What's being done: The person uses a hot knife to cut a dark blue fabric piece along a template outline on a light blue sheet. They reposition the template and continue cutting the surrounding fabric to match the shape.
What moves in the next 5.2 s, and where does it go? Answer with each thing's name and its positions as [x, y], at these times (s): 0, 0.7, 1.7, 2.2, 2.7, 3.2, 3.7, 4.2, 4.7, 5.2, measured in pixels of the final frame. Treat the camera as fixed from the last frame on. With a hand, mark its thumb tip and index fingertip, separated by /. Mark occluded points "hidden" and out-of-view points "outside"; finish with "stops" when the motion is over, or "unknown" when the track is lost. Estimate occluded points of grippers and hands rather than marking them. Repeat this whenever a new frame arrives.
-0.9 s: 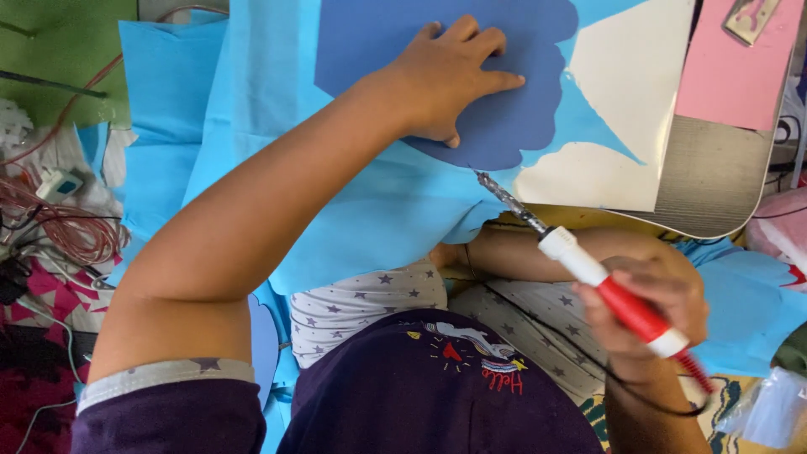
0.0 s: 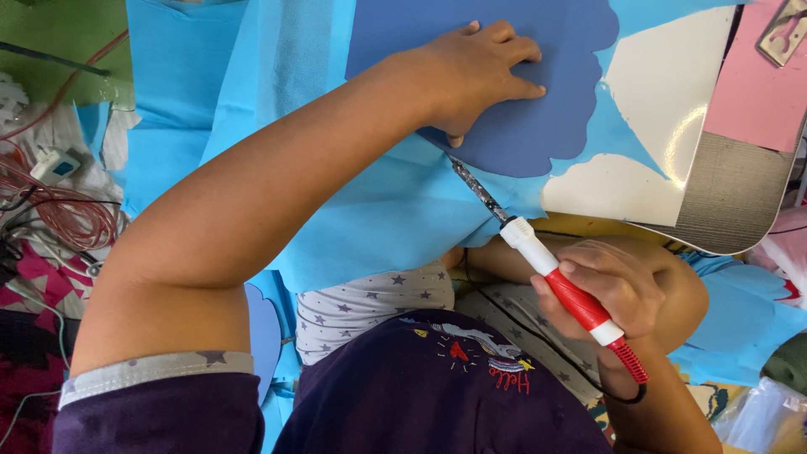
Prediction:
red and white hot knife: [545, 262] [564, 262] [588, 256] [594, 257] [604, 257] [617, 255] [626, 254] [635, 242] [645, 246] [658, 242]
left hand: [450, 143]/[542, 89] [449, 144]/[541, 90] [465, 151]/[539, 89] [462, 152]/[535, 89] [475, 157]/[541, 104] [487, 155]/[539, 103] [491, 160]/[538, 103] [496, 160]/[534, 103] [498, 159]/[542, 98] [505, 161]/[543, 93]
right hand: [536, 278]/[567, 270] [553, 276]/[588, 268] [581, 279]/[606, 261] [587, 282]/[616, 264] [598, 281]/[627, 264] [609, 274]/[642, 261] [619, 271]/[653, 258] [630, 250]/[660, 239] [635, 264]/[671, 248] [647, 258]/[681, 238]

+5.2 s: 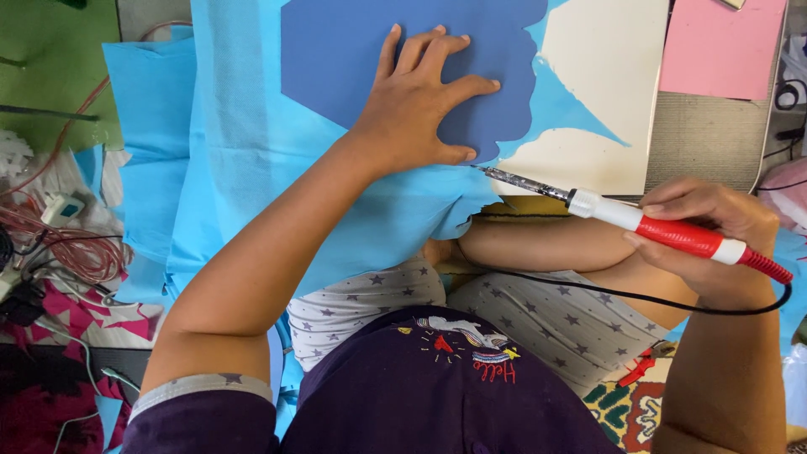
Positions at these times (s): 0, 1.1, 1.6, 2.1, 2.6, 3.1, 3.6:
red and white hot knife: [632, 221] [728, 225] [500, 274] [458, 260] [471, 259] [481, 256] [489, 254]
left hand: [470, 158]/[494, 87] [417, 123]/[471, 82] [396, 135]/[470, 87] [407, 140]/[482, 93] [402, 141]/[479, 95] [396, 141]/[472, 94] [416, 147]/[473, 95]
right hand: [624, 238]/[653, 215] [739, 269]/[767, 230] [501, 291]/[517, 273] [456, 277]/[468, 256] [473, 276]/[483, 263] [485, 278]/[493, 266] [493, 277]/[501, 264]

